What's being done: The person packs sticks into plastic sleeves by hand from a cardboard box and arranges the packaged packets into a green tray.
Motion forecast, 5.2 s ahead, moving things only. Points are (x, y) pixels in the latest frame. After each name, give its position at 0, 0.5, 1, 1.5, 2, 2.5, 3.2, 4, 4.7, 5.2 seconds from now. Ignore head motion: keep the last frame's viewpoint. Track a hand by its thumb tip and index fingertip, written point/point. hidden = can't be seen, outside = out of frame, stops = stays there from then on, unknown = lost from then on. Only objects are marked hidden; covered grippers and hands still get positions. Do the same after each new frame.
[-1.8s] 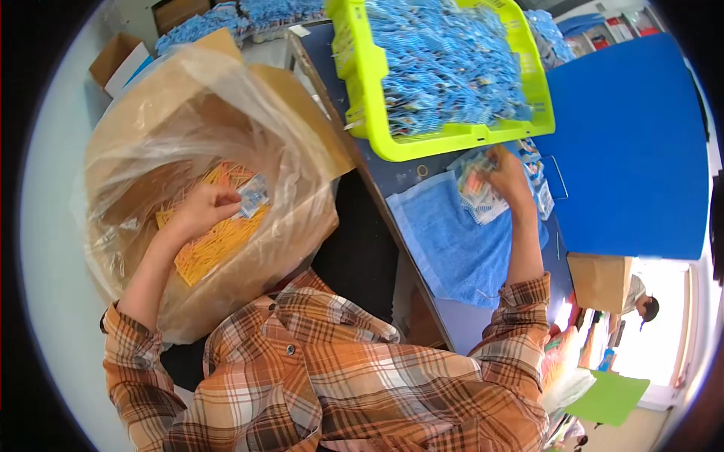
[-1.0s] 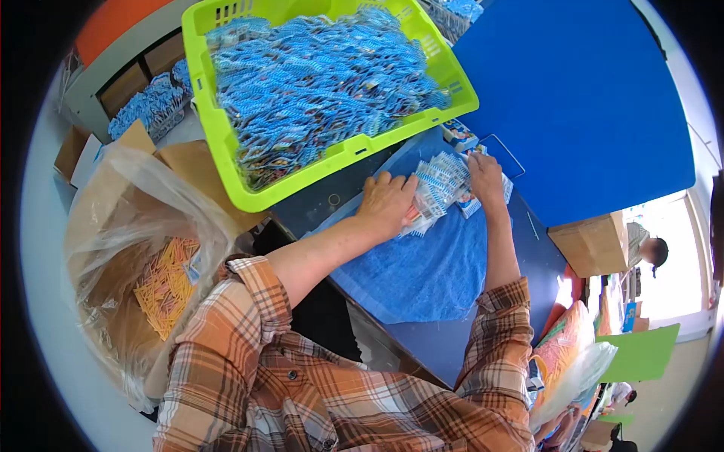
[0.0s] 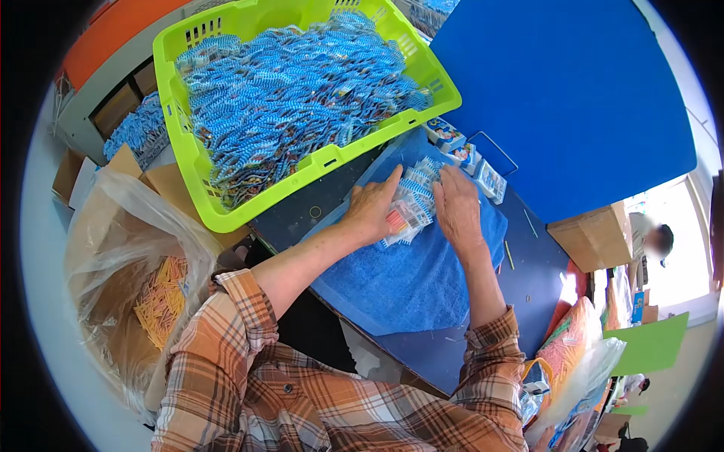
stack of filled blue-striped packets: (412, 201) (420, 197) (404, 212) (417, 207) (419, 212) (398, 210) (398, 22) (296, 23) (289, 29) (281, 37)
left hand: (394, 230)/(397, 166) (394, 230)/(395, 168) (399, 241)/(407, 174) (408, 239)/(408, 174) (387, 254)/(393, 221) (342, 42)/(320, 20) (336, 87)/(320, 36) (337, 86)/(318, 41) (333, 85)/(313, 40) (298, 108)/(311, 65)
right hand: (434, 185)/(442, 171) (454, 167)/(444, 174) (413, 219)/(420, 190) (405, 243)/(437, 173) (404, 233)/(413, 194) (399, 230)/(407, 194) (384, 42)/(413, 3) (310, 30)/(297, 9) (303, 28)/(291, 20) (300, 30)/(291, 14)

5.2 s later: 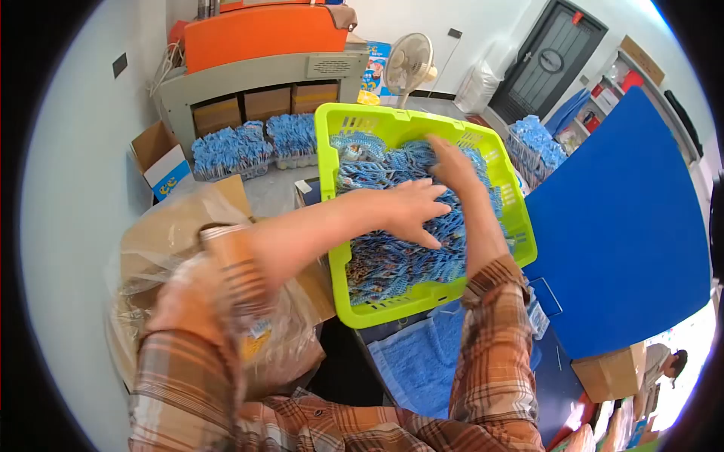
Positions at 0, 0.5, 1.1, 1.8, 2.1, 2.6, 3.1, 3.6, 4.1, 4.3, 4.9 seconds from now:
blue and white plastic sleeve: hidden (255, 320) (255, 320) (255, 320) (255, 320) (255, 320) (255, 320) (255, 320) (246, 323) (227, 323) (202, 322)
bunch of yellow sticks: hidden hidden hidden hidden hidden (175, 327) (184, 294) (209, 291) (225, 300) (220, 309) (204, 306)
left hand: (432, 247)/(447, 208) (206, 419)/(159, 342) (88, 339)/(65, 280) (155, 266)/(157, 261) (154, 264)/(156, 258) (179, 286)/(183, 281) (199, 265)/(228, 277) (250, 321)/(250, 300) (240, 311)/(241, 310) (224, 312)/(225, 316) (199, 313)/(210, 320)
right hand: (435, 159)/(431, 139) (280, 371)/(269, 371) (205, 326)/(202, 318) (214, 347)/(214, 344) (208, 348)/(207, 344) (205, 332)/(214, 328) (209, 298)/(218, 298) (232, 296)/(243, 303) (239, 307)/(251, 302) (236, 313)/(245, 308) (226, 278)/(226, 284)

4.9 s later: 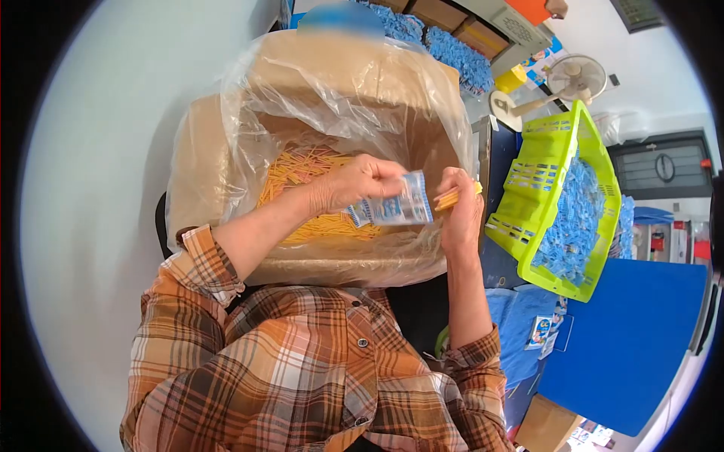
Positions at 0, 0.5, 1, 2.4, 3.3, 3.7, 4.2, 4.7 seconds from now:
blue and white plastic sleeve: (402, 200) (401, 228) (401, 197) (491, 333) (526, 316) (523, 327) stops
bunch of yellow sticks: (456, 197) (414, 193) (449, 195) (491, 338) (508, 320) (517, 309) hidden hidden
blue and white plastic sleeve: (362, 211) (362, 211) (362, 211) (362, 211) (362, 211) (364, 208) (329, 127) (352, 112)
left hand: (402, 188)/(402, 200) (401, 219)/(408, 216) (394, 191)/(401, 188) (396, 195)/(396, 199) (362, 209)/(361, 195) (360, 200)/(359, 199) (326, 122)/(327, 127) (351, 109)/(356, 111)
right hand: (456, 174)/(441, 176) (405, 179)/(424, 169) (464, 161)/(462, 179) (500, 329)/(505, 320) (516, 310)/(522, 301) (461, 277)/(464, 270) (311, 209)/(311, 208) (271, 250)/(261, 238)

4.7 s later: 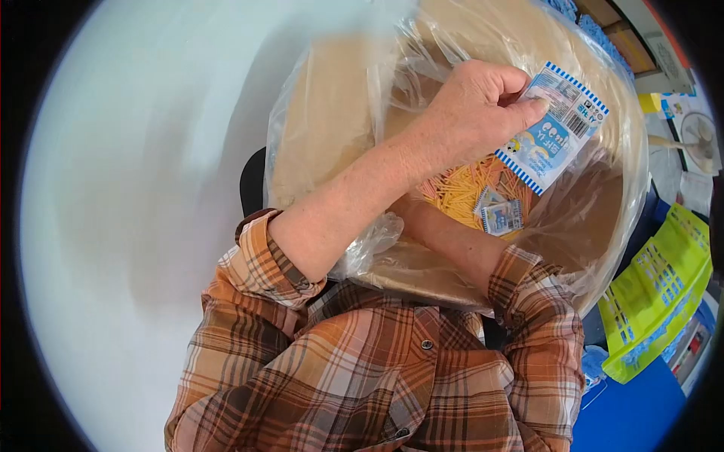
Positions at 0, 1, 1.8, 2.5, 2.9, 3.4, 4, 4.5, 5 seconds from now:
blue and white plastic sleeve: (551, 128) (476, 212) (513, 174) (527, 170) (515, 171) (517, 162) (524, 175) (552, 336) (569, 388)
bunch of yellow sticks: hidden (510, 185) (526, 120) (559, 199) (571, 244) (560, 256) (556, 184) (549, 348) (569, 384)
left hand: (542, 111)/(543, 111) (477, 194)/(479, 189) (511, 144)/(518, 142) (528, 157)/(526, 162) (516, 152)/(515, 157) (514, 157)/(517, 150) (520, 161)/(521, 160) (511, 166)/(512, 162) (499, 180)/(497, 172)
right hand: (373, 215)/(366, 195) (508, 184)/(509, 176) (547, 168)/(544, 165) (572, 131)/(571, 143) (588, 181)/(587, 204) (574, 191)/(576, 216) (558, 140)/(563, 152) (558, 328)/(568, 319) (580, 393)/(589, 393)

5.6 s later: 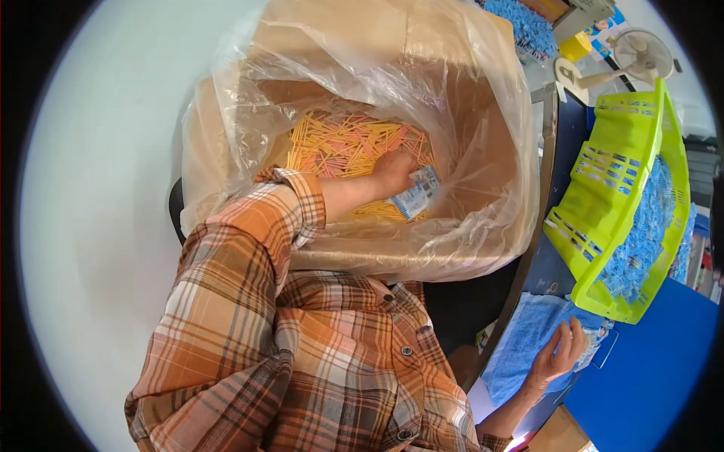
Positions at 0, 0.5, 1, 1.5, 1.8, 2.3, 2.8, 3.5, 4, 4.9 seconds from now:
blue and white plastic sleeve: (415, 192) (398, 122) (312, 55) (334, 66) (351, 61) (358, 59) (388, 198) (410, 167) (394, 163) (417, 133)
bunch of yellow sticks: hidden hidden hidden hidden hidden (349, 176) (400, 156) (399, 109) (390, 96) (473, 37)
left hand: (411, 183)/(407, 177) (394, 112)/(385, 118) (320, 34)/(339, 34) (335, 38)/(357, 34) (351, 44)/(368, 45) (361, 52)/(377, 48) (389, 189)/(388, 183) (409, 153)/(416, 145) (414, 144)/(424, 133) (420, 126)/(425, 129)
right hand: (561, 330)/(565, 324) (432, 221)/(429, 214) (369, 182)/(367, 183) (334, 221)/(335, 217) (323, 242)/(324, 231) (369, 189)/(372, 181) (411, 166)/(409, 147) (448, 126)/(454, 126) (401, 90)/(428, 80) (477, 25)/(489, 31)

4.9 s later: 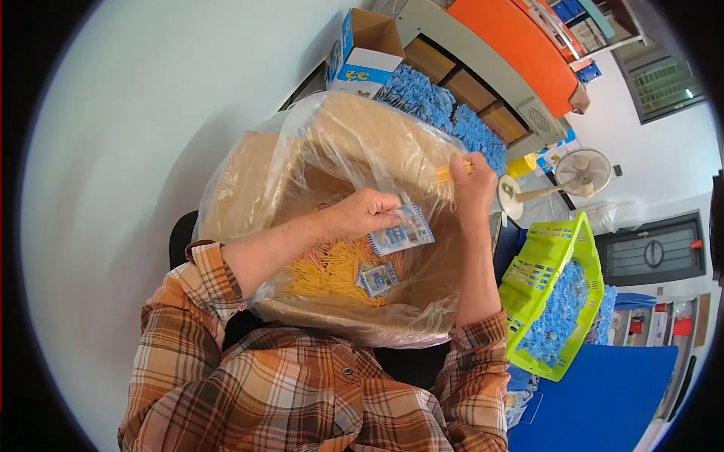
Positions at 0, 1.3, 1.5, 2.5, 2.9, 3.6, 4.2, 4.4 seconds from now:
blue and white plastic sleeve: (400, 229) (401, 218) (400, 217) (512, 385) (514, 371) hidden hidden hidden
bunch of yellow sticks: (452, 172) (420, 210) (390, 227) (492, 346) (510, 368) hidden hidden hidden
blue and white plastic sleeve: (379, 279) (379, 279) (379, 279) (379, 279) (377, 254) (358, 178) (348, 137) (347, 136)
left hand: (399, 224)/(401, 226) (396, 210)/(401, 211) (396, 209)/(398, 211) (373, 255)/(373, 244) (372, 249)/(376, 241) (357, 175)/(354, 176) (355, 150)/(354, 154) (355, 151)/(355, 158)
right hand: (455, 157)/(460, 163) (426, 190)/(435, 188) (408, 214)/(420, 204) (512, 372)/(523, 370) (487, 368)/(493, 363) (374, 185)/(377, 196) (288, 258)/(285, 257) (298, 255)/(295, 255)

